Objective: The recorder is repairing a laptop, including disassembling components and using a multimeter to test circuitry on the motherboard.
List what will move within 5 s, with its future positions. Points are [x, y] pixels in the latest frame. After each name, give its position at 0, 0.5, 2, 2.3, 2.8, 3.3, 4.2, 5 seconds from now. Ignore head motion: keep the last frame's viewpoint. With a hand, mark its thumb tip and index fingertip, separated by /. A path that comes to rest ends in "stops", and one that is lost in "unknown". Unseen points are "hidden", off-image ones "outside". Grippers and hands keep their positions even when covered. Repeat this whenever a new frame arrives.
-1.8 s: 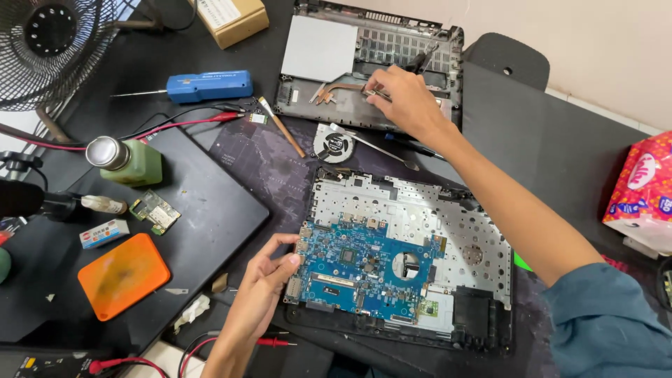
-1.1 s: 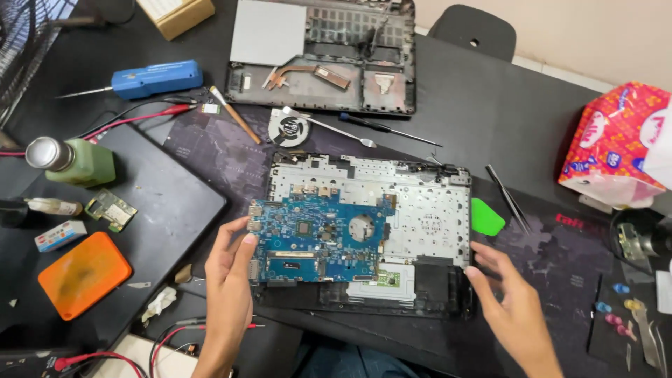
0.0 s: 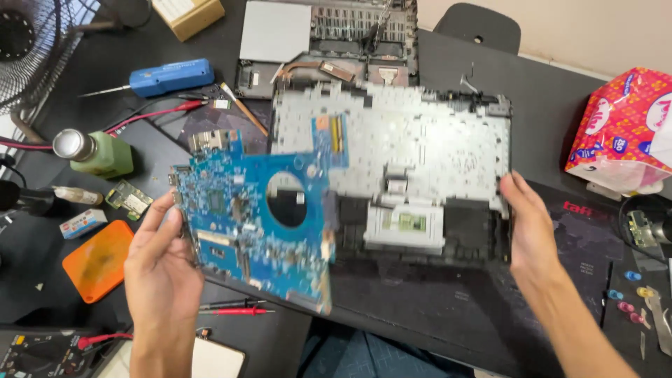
blue laptop motherboard: [257, 220] [288, 209] [290, 197] stops
laptop top case with metal keyboard plate: [391, 173] [337, 28] [216, 63] stops
black digital multimeter: [44, 355] [44, 355] [44, 355] [27, 351] outside outside outside outside
left hand: [174, 214]/[179, 192] [204, 204]/[210, 189] [175, 239]/[158, 212] outside outside outside outside outside
right hand: [506, 175]/[491, 164] [445, 7]/[426, 5] [292, 100]/[294, 60] [81, 305]/[50, 286] outside outside outside outside

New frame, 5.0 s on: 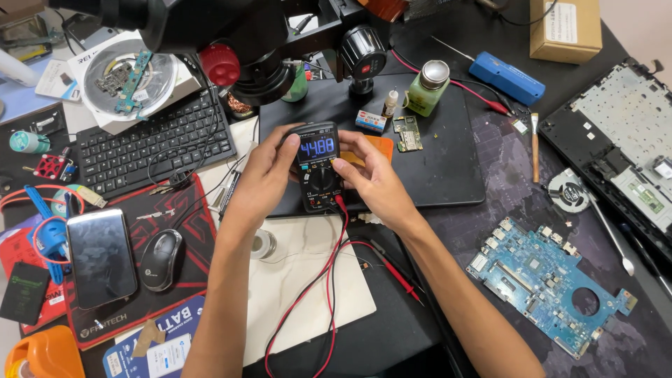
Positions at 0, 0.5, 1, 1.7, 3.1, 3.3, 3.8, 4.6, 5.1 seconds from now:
black digital multimeter: [318, 166] [320, 168] [313, 165] [309, 160] [464, 150] [486, 162] stops
red multimeter probe: [401, 279] [401, 279] [401, 279] [389, 270] [615, 321] [603, 326] [575, 324] [494, 280] [488, 285]
black multimeter probe: [391, 259] [391, 259] [391, 259] [390, 260] outside outside [633, 375] [507, 279] [502, 274]
left hand: [297, 137]/[310, 129] [297, 139]/[311, 129] [295, 138]/[300, 130] [290, 136]/[289, 119] [470, 134]/[466, 116] [511, 173]/[503, 133] [582, 345]/[621, 329] [529, 273]/[545, 254] [530, 270]/[535, 252]
right hand: [336, 162]/[332, 137] [335, 163]/[333, 138] [335, 175]/[338, 141] [397, 281]/[400, 263] [657, 356]/outside [644, 357]/[669, 368] [609, 348]/[627, 351] [543, 61]/[545, 45] [529, 7]/outside

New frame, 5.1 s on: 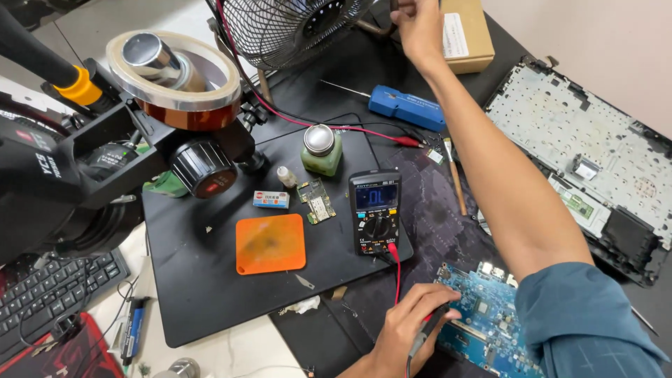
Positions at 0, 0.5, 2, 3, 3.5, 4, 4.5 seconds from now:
red multimeter probe: [428, 318] [433, 317] [444, 318] [447, 320] [456, 340] [458, 337] [422, 303]
black multimeter probe: [428, 328] [436, 326] [445, 326] [447, 328] [460, 346] outside [532, 370]
black wire-cage desk fan: [302, 19] [302, 19] [325, 18] [317, 16] hidden hidden hidden
left hand: [456, 313]/[454, 296] [454, 317]/[462, 299] [465, 317]/[472, 299] [472, 318]/[477, 298] [461, 335]/[486, 319] [478, 352]/[490, 324] [436, 302]/[439, 290]
right hand: [400, 11]/outside [404, 26]/[409, 11] [357, 24]/outside [389, 42]/outside [525, 369]/[529, 341] outside [511, 351]/[519, 332]

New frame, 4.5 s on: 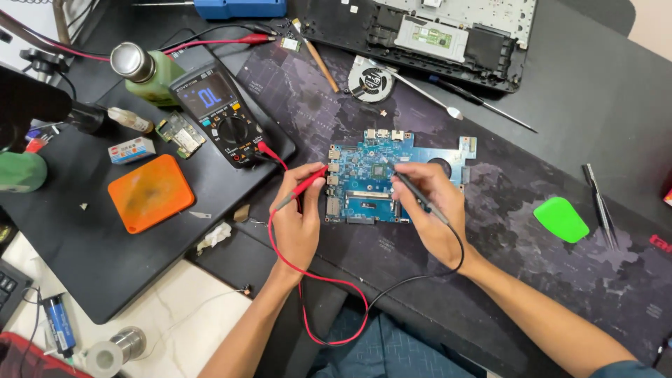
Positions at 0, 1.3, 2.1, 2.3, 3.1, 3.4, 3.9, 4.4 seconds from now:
black multimeter probe: [418, 195] [454, 167] [431, 155] [431, 154] [423, 156] [422, 157] [481, 171] [473, 190]
left hand: [316, 178]/[316, 166] [325, 184]/[329, 176] stops
right hand: [398, 188]/[399, 169] [431, 163]/[431, 155] [405, 154]/[409, 151] [403, 155]/[407, 150] [400, 154]/[402, 147] [400, 154]/[403, 147] [456, 163]/[456, 159] [450, 183]/[448, 176]

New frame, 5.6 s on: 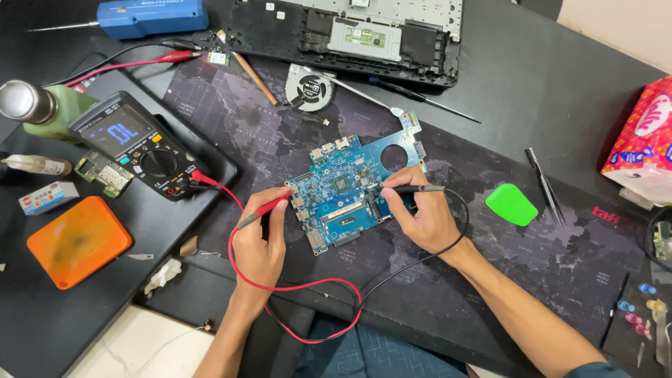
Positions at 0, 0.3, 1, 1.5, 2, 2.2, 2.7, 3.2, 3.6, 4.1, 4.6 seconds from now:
red multimeter probe: [266, 208] [266, 206] [267, 206] [266, 206] [267, 205] [268, 205] [347, 186] [414, 177] [413, 178] [390, 179] [264, 186]
black multimeter probe: [412, 189] [411, 188] [409, 187] [410, 188] [410, 187] [411, 189] [492, 196] [471, 197] [472, 197] [484, 191] [446, 177]
left hand: [282, 202]/[283, 191] [282, 202]/[283, 192] [283, 202]/[284, 193] [283, 200]/[283, 191] [282, 200]/[284, 190] [283, 201]/[285, 191] [361, 185]/[364, 176] [426, 184]/[430, 176] [425, 184]/[429, 177] [404, 184]/[406, 177] [283, 182]/[287, 174]
right hand: [386, 193]/[392, 185] [384, 193]/[390, 185] [383, 192]/[387, 187] [383, 191]/[387, 186] [384, 192]/[388, 186] [385, 193]/[389, 188] [465, 188]/[464, 186] [449, 194]/[452, 187] [450, 194]/[450, 188] [460, 185]/[461, 180] [421, 175]/[421, 168]

